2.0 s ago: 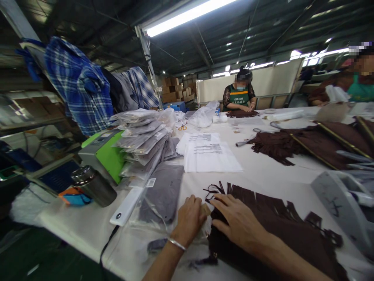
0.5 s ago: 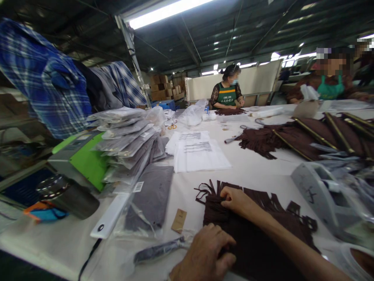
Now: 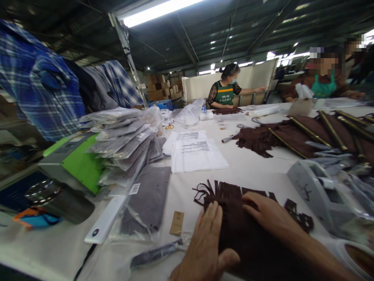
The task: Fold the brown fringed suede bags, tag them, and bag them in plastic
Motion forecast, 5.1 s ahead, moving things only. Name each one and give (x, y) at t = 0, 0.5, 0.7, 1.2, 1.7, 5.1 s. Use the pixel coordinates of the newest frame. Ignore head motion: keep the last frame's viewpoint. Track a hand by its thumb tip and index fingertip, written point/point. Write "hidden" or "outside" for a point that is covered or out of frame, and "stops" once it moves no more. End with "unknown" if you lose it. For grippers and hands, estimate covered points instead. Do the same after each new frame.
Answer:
brown fringed suede bag: (252, 238) (254, 243) (250, 241) (250, 239) (246, 238) (232, 218)
left hand: (235, 260)/(221, 211) (224, 234)/(230, 237) (212, 219)/(217, 222) (215, 211)/(224, 211) (222, 211)/(222, 196) (258, 240)/(256, 211)
right hand: (245, 207)/(243, 204) (267, 227)/(261, 215) (267, 226)/(260, 214) (267, 225)/(260, 214) (260, 221)/(254, 211) (266, 212)/(259, 204)

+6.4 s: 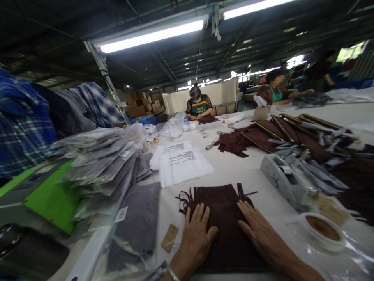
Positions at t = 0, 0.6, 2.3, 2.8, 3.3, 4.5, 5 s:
brown fringed suede bag: (225, 232) (228, 231) (225, 212) (225, 203) (223, 192) (226, 200) (228, 214)
left hand: (217, 228)/(210, 208) (235, 255)/(222, 221) (191, 199)/(192, 204) (201, 199)/(198, 191) (206, 199)/(209, 191) (215, 213)/(229, 217) unknown
right hand: (239, 223)/(236, 205) (239, 244)/(233, 220) (246, 189)/(245, 199) (258, 195)/(255, 208) (248, 194)/(243, 207) (237, 212)/(228, 212) unknown

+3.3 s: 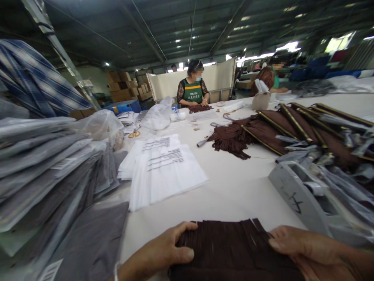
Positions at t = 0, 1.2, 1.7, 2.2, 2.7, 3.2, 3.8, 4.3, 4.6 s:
brown fringed suede bag: (231, 256) outside outside outside outside outside outside outside outside
left hand: (197, 257)/(202, 225) outside unknown
right hand: (270, 245)/(256, 258) outside unknown

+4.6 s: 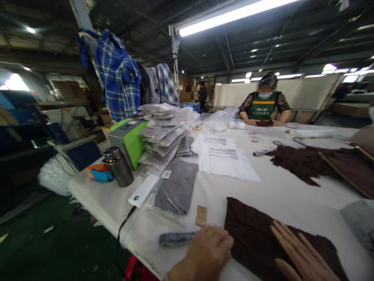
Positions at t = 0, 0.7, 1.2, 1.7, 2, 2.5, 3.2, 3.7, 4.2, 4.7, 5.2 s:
kraft paper hang tag: (201, 216) (221, 235) (241, 254) (241, 252) (244, 249) (239, 254) (232, 220) (242, 217) (227, 208) (243, 205) (247, 210)
plastic-wrapped wrist strap: (176, 239) (193, 242) (226, 200) (250, 211) (254, 222) (209, 263) outside (245, 273) stops
left hand: (232, 256)/(232, 247) (172, 247)/(187, 237) (237, 214)/(233, 212) (234, 212)/(240, 211) (245, 265)/(252, 259) (209, 253)/(209, 236) outside/(233, 266) (236, 253)/(234, 248) (231, 207)/(232, 214) (244, 206)/(240, 208) (239, 208)/(239, 210)
right hand: (273, 261)/(269, 232) (204, 220)/(196, 215) (257, 233)/(256, 232) (243, 214)/(242, 215) (252, 221)/(249, 223) (248, 266)/(232, 237) (234, 217)/(232, 215) (247, 216)/(240, 212) (257, 248)/(251, 241) (258, 233)/(258, 239) (360, 258)/(349, 243)

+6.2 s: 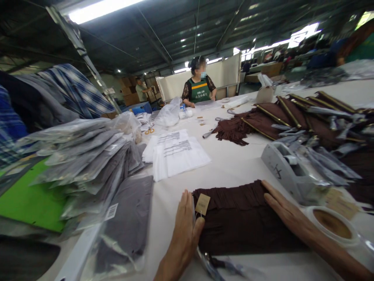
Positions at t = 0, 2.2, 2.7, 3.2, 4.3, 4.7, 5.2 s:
brown fringed suede bag: (241, 220) (218, 214) stops
small plastic packet with coiled strap: hidden hidden hidden outside outside (239, 264) (221, 226)

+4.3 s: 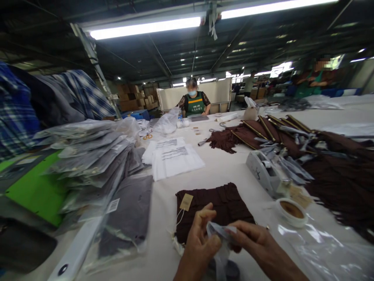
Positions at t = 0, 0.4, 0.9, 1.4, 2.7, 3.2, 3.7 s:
small plastic packet with coiled strap: (222, 251) (226, 235) (213, 212) (206, 214) hidden hidden hidden
left hand: (221, 239)/(218, 222) (212, 223)/(213, 235) (201, 207)/(201, 201) (197, 209)/(200, 205) (184, 174)/(186, 168) (185, 167)/(185, 164) (189, 167)/(189, 165)
right hand: (228, 230)/(225, 242) (234, 215)/(236, 228) (227, 206)/(220, 199) (211, 223)/(205, 197) (192, 167)/(192, 169) (188, 166)/(189, 165) (195, 164)/(196, 167)

